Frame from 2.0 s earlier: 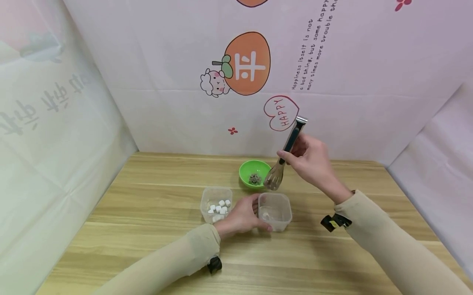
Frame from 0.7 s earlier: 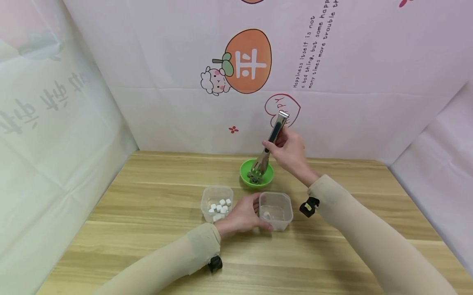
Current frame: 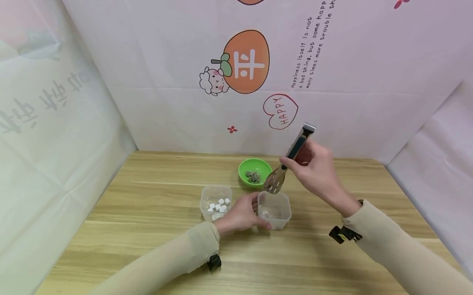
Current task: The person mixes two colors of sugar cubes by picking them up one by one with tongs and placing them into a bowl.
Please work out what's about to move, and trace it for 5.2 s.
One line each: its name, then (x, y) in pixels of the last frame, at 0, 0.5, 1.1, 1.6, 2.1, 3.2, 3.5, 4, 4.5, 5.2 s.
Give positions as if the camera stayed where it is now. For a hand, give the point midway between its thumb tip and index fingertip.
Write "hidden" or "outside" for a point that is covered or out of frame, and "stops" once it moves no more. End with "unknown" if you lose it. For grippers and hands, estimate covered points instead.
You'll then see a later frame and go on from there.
metal tongs with dark green grips: (289, 159) (291, 178) (285, 186) (282, 187) (286, 183) (290, 175) (293, 162) (286, 146) (277, 142) (283, 147)
brown sugar cube: hidden hidden hidden hidden (274, 210) (272, 201) (272, 190) (265, 173) hidden hidden
right hand: (289, 155) (291, 176) (284, 188) (281, 186) (286, 182) (290, 171) (294, 158) (287, 138) (280, 139) (284, 140)

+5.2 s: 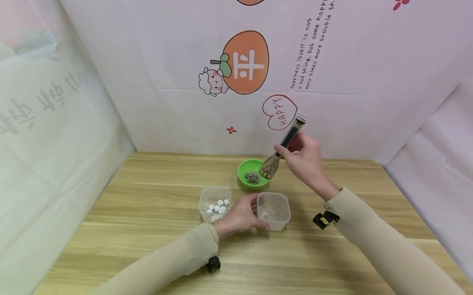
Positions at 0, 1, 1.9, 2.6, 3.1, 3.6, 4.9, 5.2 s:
metal tongs with dark green grips: (283, 147) (286, 186) (284, 186) (281, 188) (284, 188) (284, 188) (293, 155) (285, 150)
brown sugar cube: hidden hidden hidden hidden hidden (270, 214) (267, 182) (264, 176)
right hand: (283, 140) (286, 185) (284, 185) (282, 187) (286, 187) (284, 187) (294, 151) (286, 144)

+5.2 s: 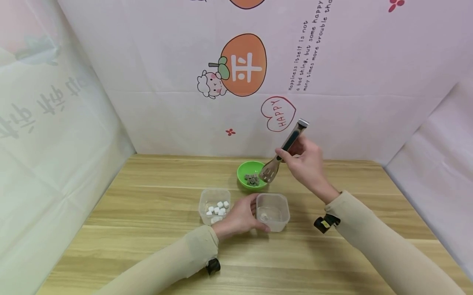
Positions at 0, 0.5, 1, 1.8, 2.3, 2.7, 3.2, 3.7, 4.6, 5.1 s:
metal tongs with dark green grips: (284, 151) (274, 151) (282, 150) (336, 180) (346, 207) (350, 216) (353, 224) (353, 230) (350, 234) (347, 235)
nearly empty clear plastic container: (273, 213) (273, 213) (273, 213) (273, 213) (273, 213) (273, 212) (279, 213) (285, 211) (293, 212) (293, 213)
left hand: (272, 212) (271, 212) (270, 212) (271, 212) (271, 212) (271, 212) (276, 213) (282, 211) (291, 213) (288, 202)
right hand: (284, 145) (276, 147) (284, 144) (336, 179) (347, 205) (352, 211) (352, 217) (353, 222) (350, 226) (347, 227)

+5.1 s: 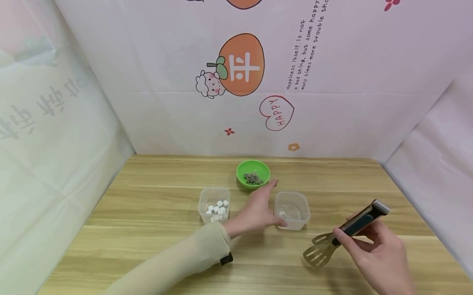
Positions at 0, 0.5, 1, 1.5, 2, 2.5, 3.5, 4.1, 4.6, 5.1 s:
metal tongs with dark green grips: (346, 232) (338, 232) (330, 233) (326, 232) (320, 229) (312, 221) (297, 200) (267, 179) (247, 169) (229, 176)
left hand: (287, 200) (252, 196) (223, 194) (207, 200) (206, 206) (210, 203) (214, 203) stops
right hand: (345, 223) (338, 224) (330, 228) (325, 228) (318, 222) (309, 219) (295, 198) (267, 180) (247, 168) (231, 175)

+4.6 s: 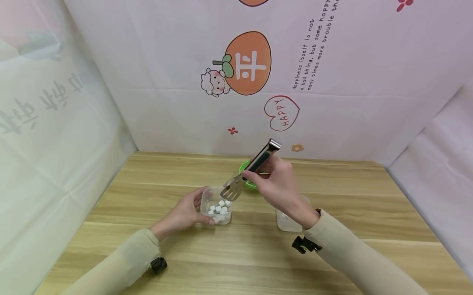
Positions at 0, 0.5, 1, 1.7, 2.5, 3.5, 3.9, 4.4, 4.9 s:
metal tongs with dark green grips: (251, 170) (233, 176) (228, 182) (224, 184) (226, 182) (228, 180) (230, 177) (261, 154) (271, 152)
white sugar cube: hidden hidden hidden hidden hidden (215, 203) (215, 201) (235, 176) (251, 176)
right hand: (251, 169) (234, 176) (229, 182) (225, 182) (227, 180) (227, 178) (231, 176) (262, 151) (273, 147)

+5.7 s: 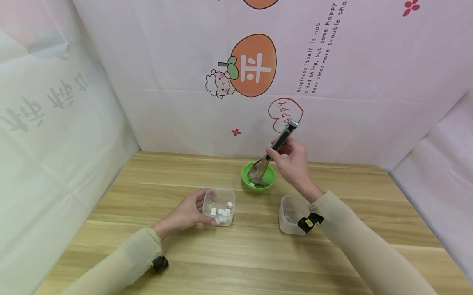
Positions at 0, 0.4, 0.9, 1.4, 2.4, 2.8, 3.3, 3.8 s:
metal tongs with dark green grips: (273, 152) (249, 157) (230, 176) stops
right hand: (273, 146) (249, 153) (230, 175) (228, 177) (228, 176) stops

